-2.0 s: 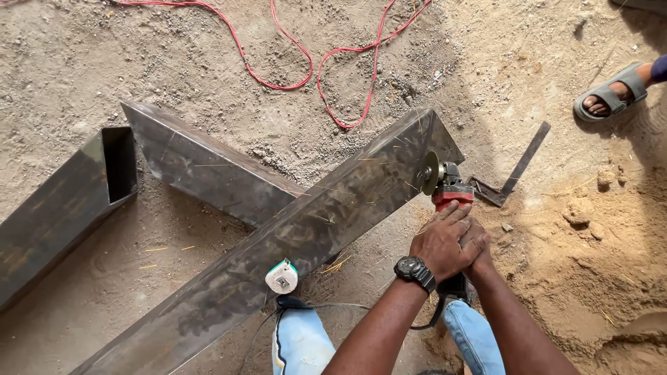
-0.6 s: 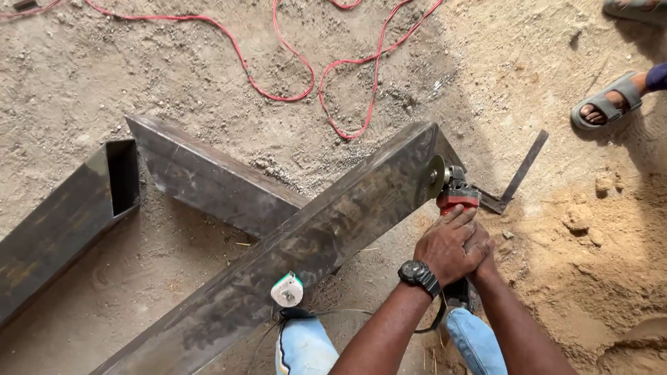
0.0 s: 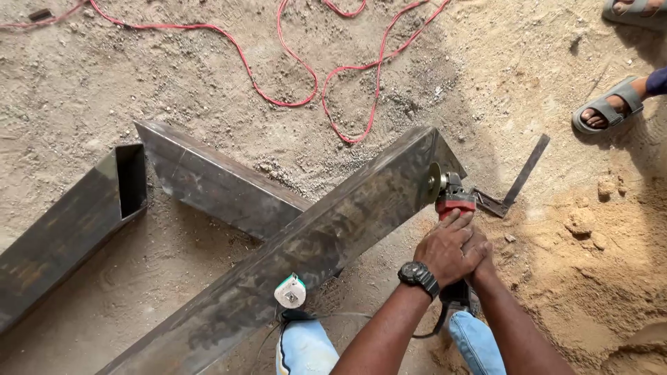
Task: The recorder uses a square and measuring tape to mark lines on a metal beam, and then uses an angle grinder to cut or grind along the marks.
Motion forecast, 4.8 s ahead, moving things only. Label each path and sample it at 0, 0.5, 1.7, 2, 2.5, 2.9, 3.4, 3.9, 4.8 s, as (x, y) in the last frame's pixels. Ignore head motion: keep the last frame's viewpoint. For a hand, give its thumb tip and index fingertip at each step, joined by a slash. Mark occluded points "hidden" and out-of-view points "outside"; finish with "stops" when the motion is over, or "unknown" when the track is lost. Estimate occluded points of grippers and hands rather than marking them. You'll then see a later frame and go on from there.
red and black angle grinder: (454, 206) (454, 205) (456, 201) (458, 199) (457, 198) (457, 199) (458, 194) (460, 193) (458, 186)
left hand: (487, 246)/(468, 225) (486, 245)/(469, 227) (487, 240)/(468, 222) (488, 237)/(471, 219) (490, 237)/(471, 221) (489, 235)/(472, 219) (491, 232)/(472, 216) (491, 229)/(472, 213) (490, 225)/(471, 207)
right hand: (470, 224)/(454, 221) (471, 222)/(455, 222) (472, 219)/(457, 215) (476, 217)/(454, 215) (473, 216)/(455, 211) (468, 217)/(454, 212) (472, 213)/(456, 209) (464, 213)/(452, 211) (476, 206)/(458, 201)

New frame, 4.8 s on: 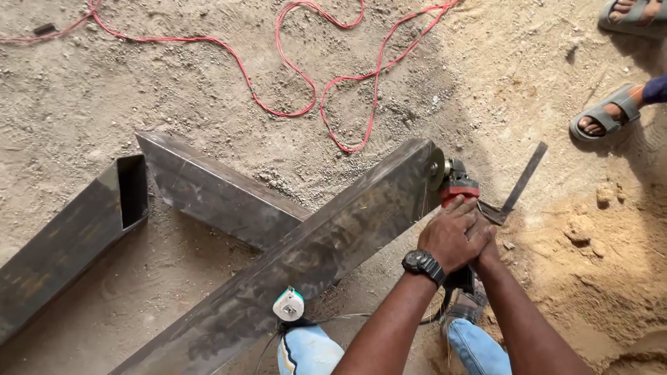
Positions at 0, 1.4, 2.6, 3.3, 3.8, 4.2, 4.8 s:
red and black angle grinder: (460, 193) (457, 189) (457, 184) (458, 181) (454, 175) (459, 175) (467, 236)
left hand: (492, 232)/(473, 214) (491, 227)/(473, 209) (491, 221)/(474, 205) (487, 216)/(474, 201) (483, 207)/(470, 193) (488, 210)/(473, 195) (481, 306)/(479, 270)
right hand: (478, 212)/(461, 207) (475, 204)/(458, 203) (478, 201)/(459, 198) (477, 197)/(460, 195) (473, 192)/(456, 193) (469, 192)/(458, 199) (455, 262)/(457, 262)

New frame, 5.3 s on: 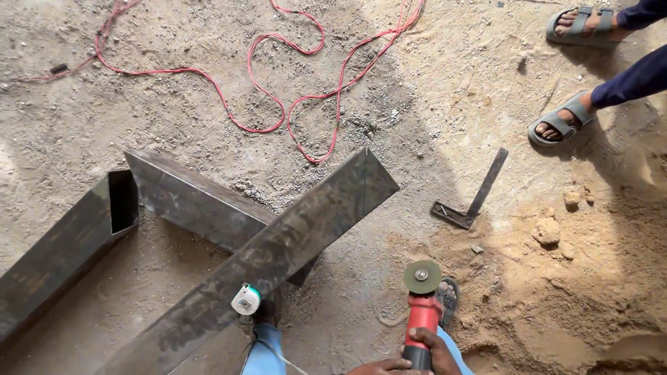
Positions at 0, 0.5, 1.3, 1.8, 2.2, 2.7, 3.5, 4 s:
red and black angle grinder: (422, 317) (444, 321) (445, 239) (424, 195) (420, 200) (425, 230) stops
long square steel beam: (246, 276) (246, 276) (252, 246) (276, 230) (287, 211) (284, 231) (265, 290) (246, 311)
white tape measure: (246, 300) (246, 300) (246, 300) (246, 300) (246, 300) (246, 300) (246, 300) (281, 263)
right hand: (414, 333)/(410, 336) (430, 337)/(423, 339) (433, 256)/(436, 257) (407, 210)/(422, 206) (394, 197)/(408, 185) (437, 176)/(442, 177) (441, 176)/(442, 170) (419, 169)/(420, 167)

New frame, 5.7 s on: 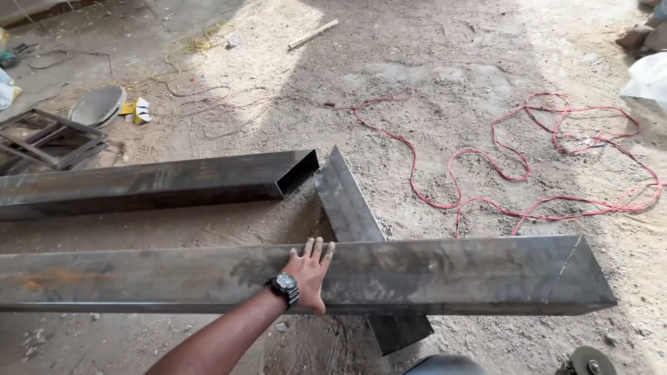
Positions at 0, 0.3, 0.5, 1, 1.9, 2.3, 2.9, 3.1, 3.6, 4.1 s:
long square steel beam: (292, 278) (293, 277) (290, 276) (304, 262) (292, 215) (314, 199) (337, 201) (323, 200) (349, 182) (345, 191)
left hand: (321, 315)/(329, 240) (311, 314)/(322, 239) (301, 310)/(315, 237) (289, 281)/(308, 219) (314, 196)/(300, 180) (311, 175)/(293, 166) (309, 181)/(298, 178) (306, 181)/(294, 179) (275, 179)/(269, 181) (294, 183)/(285, 181)

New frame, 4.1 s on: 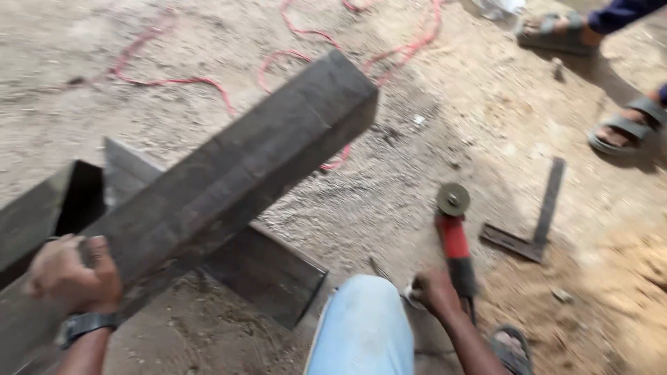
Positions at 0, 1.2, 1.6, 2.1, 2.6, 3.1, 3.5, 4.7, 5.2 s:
long square steel beam: (177, 208) (177, 211) (169, 218) (173, 227) (169, 261) (176, 230) stops
metal try square: (541, 231) (541, 231) (532, 229) (569, 188) (455, 128) (305, 146) (326, 148) (336, 147) (343, 150)
left hand: (92, 252)/(82, 253) (88, 263)/(76, 264) (87, 266)/(73, 271) (100, 264)/(77, 274) (224, 256)/(175, 221) (289, 146)/(281, 145) (307, 159)/(295, 155) (322, 151)/(313, 143) (326, 154)/(318, 146)
right hand: (413, 294)/(415, 288) (489, 216)/(491, 218) (508, 234)/(504, 234) (545, 188)/(552, 197) (357, 117)/(394, 104) (376, 144)/(373, 143) (369, 146)/(359, 149) (365, 154)/(360, 144) (361, 155)/(361, 145)

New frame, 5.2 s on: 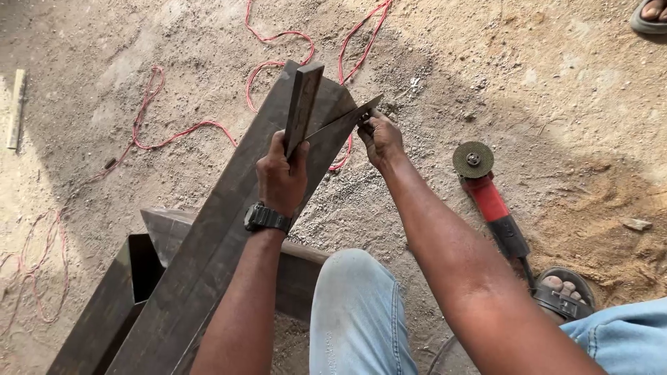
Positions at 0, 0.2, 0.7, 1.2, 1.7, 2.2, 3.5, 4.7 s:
right hand: (368, 120)/(369, 108) (370, 119)/(370, 109) (368, 120)/(369, 112) (367, 120)/(368, 112) (367, 119)/(369, 112) (368, 119)/(369, 112) (369, 121)/(370, 112) (364, 122)/(366, 121)

